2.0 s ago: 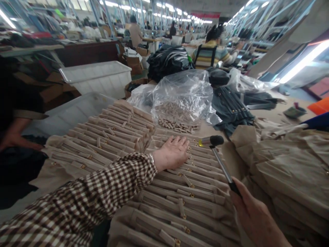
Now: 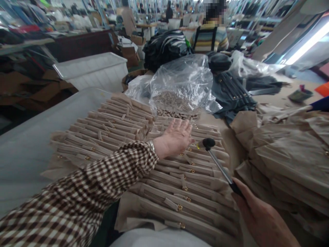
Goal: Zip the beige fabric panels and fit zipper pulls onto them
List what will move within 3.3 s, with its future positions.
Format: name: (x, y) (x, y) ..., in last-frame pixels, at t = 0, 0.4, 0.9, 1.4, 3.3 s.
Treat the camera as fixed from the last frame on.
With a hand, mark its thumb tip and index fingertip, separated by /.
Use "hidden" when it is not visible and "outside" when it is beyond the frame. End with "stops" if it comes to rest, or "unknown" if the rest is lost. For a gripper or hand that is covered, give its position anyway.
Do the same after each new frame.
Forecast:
small mallet with black and yellow head: (220, 167) (225, 160) (214, 166) (208, 169) (230, 198)
left hand: (192, 142)/(191, 129) (186, 159)/(187, 144) (186, 158)/(187, 142) (179, 176)/(176, 153) (186, 189)/(185, 165)
right hand: (234, 193)/(226, 179) (231, 188)/(227, 172) (227, 189)/(221, 177) (224, 196)/(216, 181) (247, 246)/(238, 217)

